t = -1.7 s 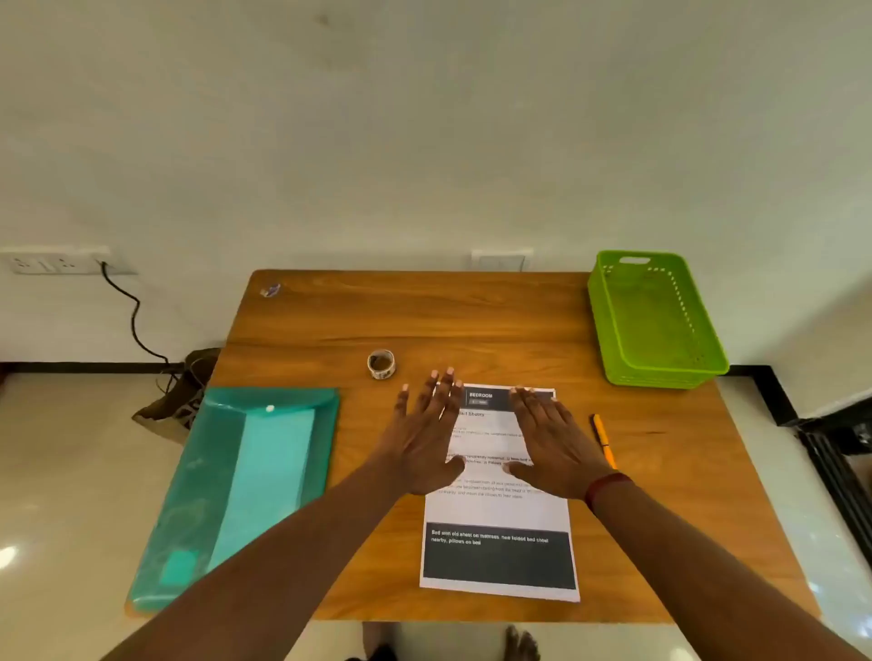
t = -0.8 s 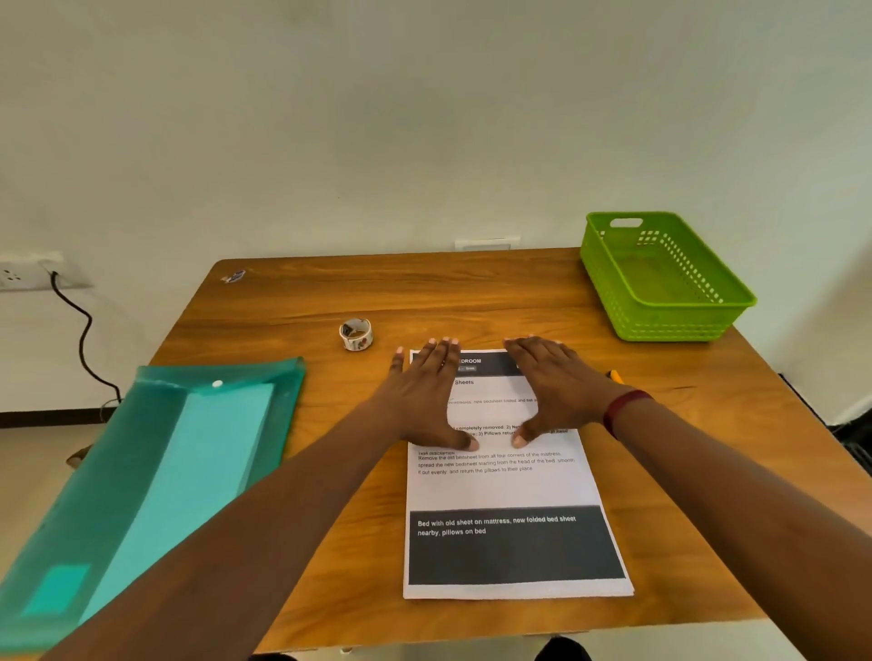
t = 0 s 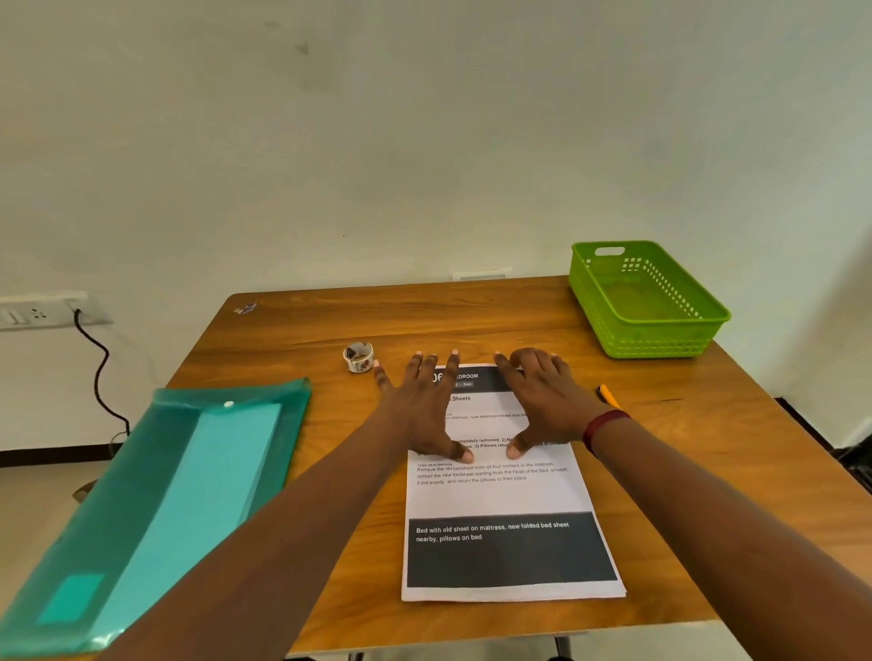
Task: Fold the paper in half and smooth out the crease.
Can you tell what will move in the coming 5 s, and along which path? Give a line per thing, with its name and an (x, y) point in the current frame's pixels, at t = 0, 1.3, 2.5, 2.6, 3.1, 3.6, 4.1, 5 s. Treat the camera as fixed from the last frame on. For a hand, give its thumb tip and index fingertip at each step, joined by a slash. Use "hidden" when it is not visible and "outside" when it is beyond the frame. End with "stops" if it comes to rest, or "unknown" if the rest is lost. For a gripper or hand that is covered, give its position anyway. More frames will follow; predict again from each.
printed paper sheet: (501, 466) (492, 490) (497, 482) (498, 482) (498, 479) (502, 490) (502, 505) (495, 494)
left hand: (474, 455)/(453, 347) (470, 447)/(463, 407) (460, 429)/(435, 394) (461, 431)/(435, 392) (464, 435)/(441, 387) (463, 437)/(444, 412) (450, 452)/(448, 445) (475, 484)/(455, 432)
right hand: (506, 453)/(497, 354) (482, 450)/(492, 410) (511, 432)/(522, 395) (514, 430)/(525, 387) (512, 432)/(512, 380) (527, 440)/(530, 410) (541, 448)/(538, 435) (512, 484)/(523, 439)

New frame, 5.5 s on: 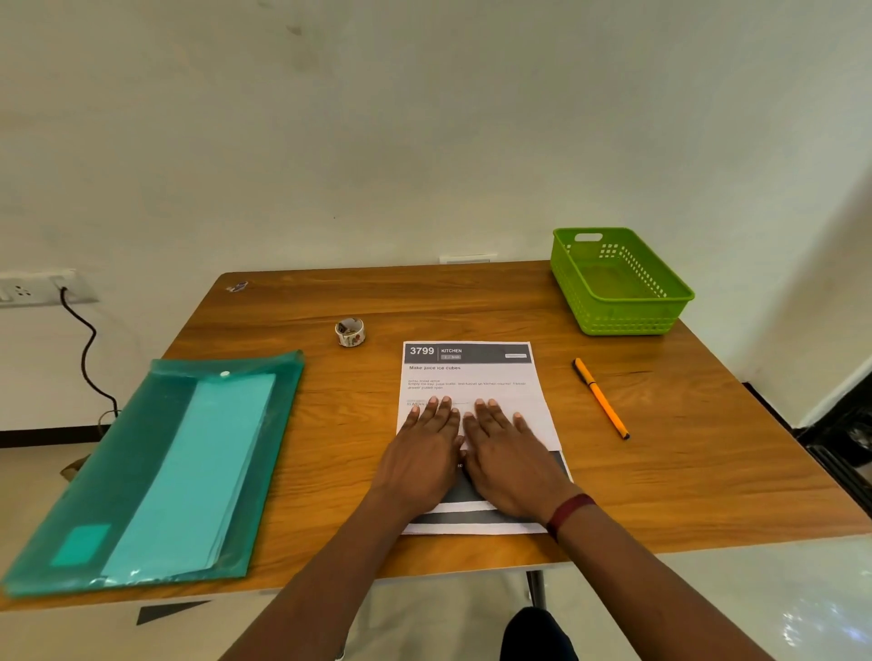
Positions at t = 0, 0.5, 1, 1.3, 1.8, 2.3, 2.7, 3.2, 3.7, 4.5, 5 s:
printed paper sheet: (477, 457) (472, 452) (473, 453) (475, 449) (478, 447) (480, 451) (474, 438) (470, 445) stops
left hand: (458, 432)/(456, 399) (450, 432)/(430, 391) (455, 436)/(430, 395) (456, 439)/(434, 390) (456, 443)/(446, 384) (428, 428)/(427, 397) (423, 450)/(434, 437) (451, 460)/(443, 414) (448, 463)/(452, 415) (446, 455)/(442, 410) (443, 447)/(440, 400)
right hand: (463, 441)/(470, 405) (483, 440)/(499, 396) (482, 437)/(502, 398) (481, 442)/(498, 390) (480, 446)/(501, 388) (513, 422)/(518, 412) (509, 450)/(511, 438) (487, 466)/(492, 424) (456, 467)/(462, 415) (480, 457)/(499, 408) (483, 461)/(495, 411)

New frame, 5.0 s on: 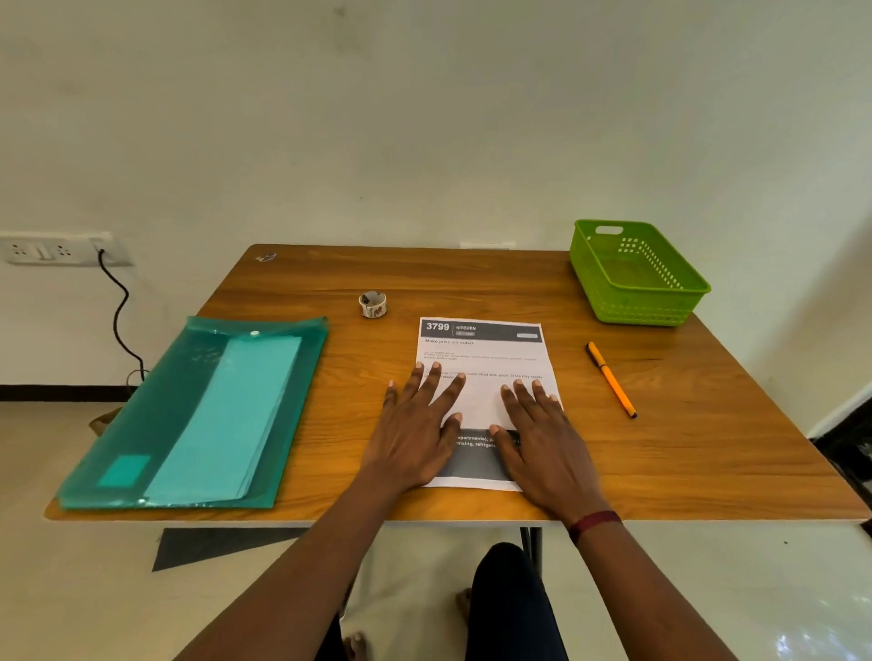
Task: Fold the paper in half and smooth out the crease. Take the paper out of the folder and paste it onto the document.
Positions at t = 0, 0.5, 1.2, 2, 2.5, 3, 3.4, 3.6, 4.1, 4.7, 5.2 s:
printed paper sheet: (482, 406) (467, 375) stops
white envelope: hidden hidden (225, 414) (225, 414) (225, 414) (225, 414) (227, 411) (227, 398) (228, 368) (209, 305) (176, 266)
left hand: (457, 412)/(457, 368) (385, 372)/(379, 329) (220, 352)/(205, 325) (217, 353)/(202, 324) (211, 354)/(179, 338) (207, 348)/(173, 326) (205, 346)/(170, 323) (206, 346)/(169, 322) (211, 347)/(172, 325) (212, 353)/(179, 332) (211, 354)/(178, 334)
right hand: (496, 425)/(509, 382) (398, 380)/(406, 337) (272, 342)/(268, 319) (269, 303)/(273, 315) (283, 324)/(275, 324) (269, 332)/(268, 328) (267, 340)/(262, 332) (263, 334)/(265, 328) (260, 302)/(256, 302) (261, 240)/(241, 235) (238, 206)/(222, 202)

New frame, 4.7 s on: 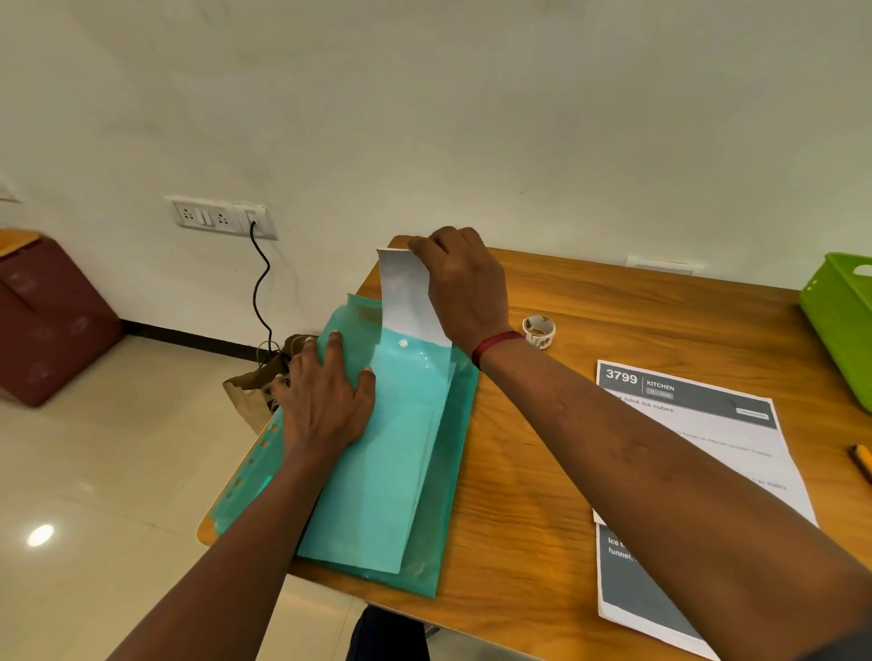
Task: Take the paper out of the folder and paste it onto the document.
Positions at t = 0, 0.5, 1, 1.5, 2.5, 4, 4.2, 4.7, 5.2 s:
white envelope: (407, 352) (410, 323) (407, 319) (413, 278) (463, 348) (565, 443) (562, 444) (586, 435) (605, 438)
left hand: (364, 369)/(332, 338) (362, 370)/(331, 340) (364, 368)/(333, 336) (364, 367)/(336, 336) (374, 380)/(352, 332) (541, 459)/(563, 373) (541, 460)/(567, 383) (593, 444)/(602, 369) (623, 479)/(631, 362)
right hand: (445, 253)/(421, 242) (446, 217)/(419, 206) (435, 248)/(418, 231) (461, 215)/(445, 194) (554, 347)/(561, 337) (628, 473)/(638, 426) (651, 456)/(648, 438) (672, 422)/(668, 426) (685, 437)/(678, 418)

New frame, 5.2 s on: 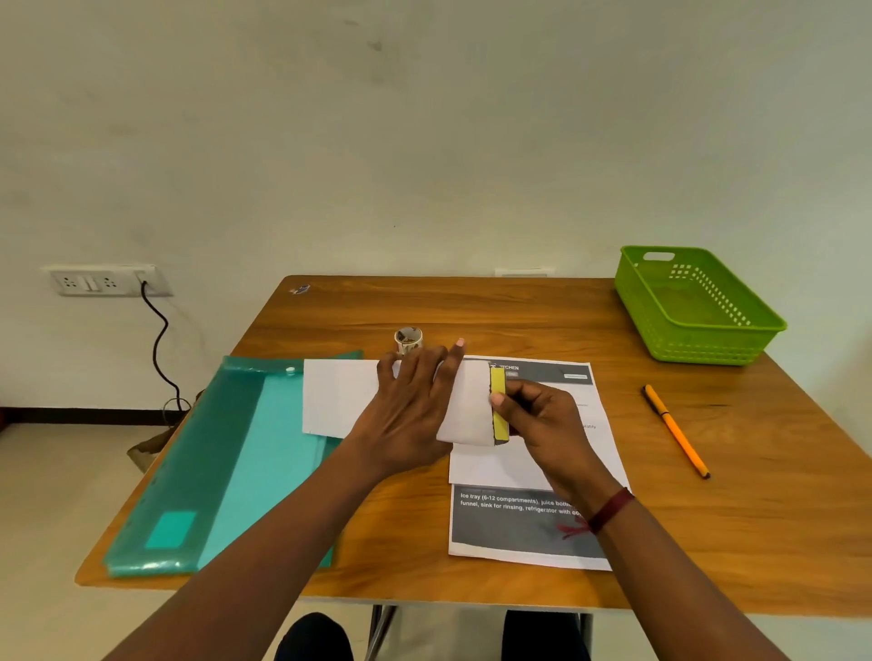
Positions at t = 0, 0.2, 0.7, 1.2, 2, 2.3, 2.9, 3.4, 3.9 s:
printed paper sheet: (520, 466) (520, 466) (520, 466) (520, 466) (520, 466) (520, 466) (526, 455) (575, 417) (623, 411)
white envelope: (402, 401) (400, 404) (404, 405) (443, 401) (495, 416) (495, 408) (450, 390) (422, 390) (426, 389)
left hand: (465, 443)/(453, 347) (466, 449)/(455, 350) (462, 452)/(460, 356) (442, 442)/(446, 361) (500, 448)/(497, 368) (506, 440)/(502, 357) (460, 423)/(441, 346) (452, 428)/(416, 350) (452, 437)/(428, 354)
right hand: (494, 397)/(485, 383) (495, 409)/(486, 387) (496, 395)/(489, 394) (542, 392)/(540, 384) (588, 406)/(580, 409) (616, 399)/(604, 397) (529, 448)/(542, 424) (607, 412)/(607, 415) (648, 398)/(641, 400)

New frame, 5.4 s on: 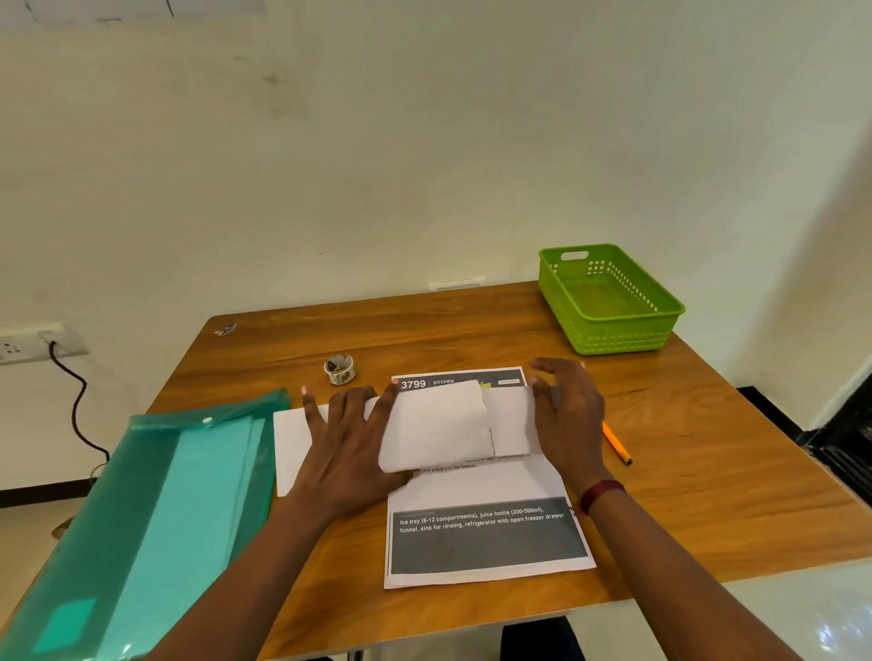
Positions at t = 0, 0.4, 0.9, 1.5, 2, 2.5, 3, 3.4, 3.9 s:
printed paper sheet: (501, 423) (499, 398) (530, 404) hidden hidden hidden hidden hidden hidden
white envelope: (387, 436) (375, 429) (418, 422) (443, 413) (437, 388) (433, 387) (454, 372) (455, 376) (472, 348)
left hand: (419, 468)/(388, 384) (412, 458)/(377, 376) (452, 456)/(418, 369) (478, 448)/(437, 363) (478, 377)/(412, 322) (437, 290)/(445, 282) (441, 261)/(448, 267) (422, 269)/(432, 275) (407, 307)/(409, 292)
right hand: (542, 378)/(540, 365) (544, 399)/(553, 392) (566, 394)/(531, 401) (535, 393)/(534, 379) (503, 331)/(521, 287) (485, 298)/(482, 280) (501, 266)/(502, 246) (492, 289)/(506, 249) (491, 339)/(484, 322)

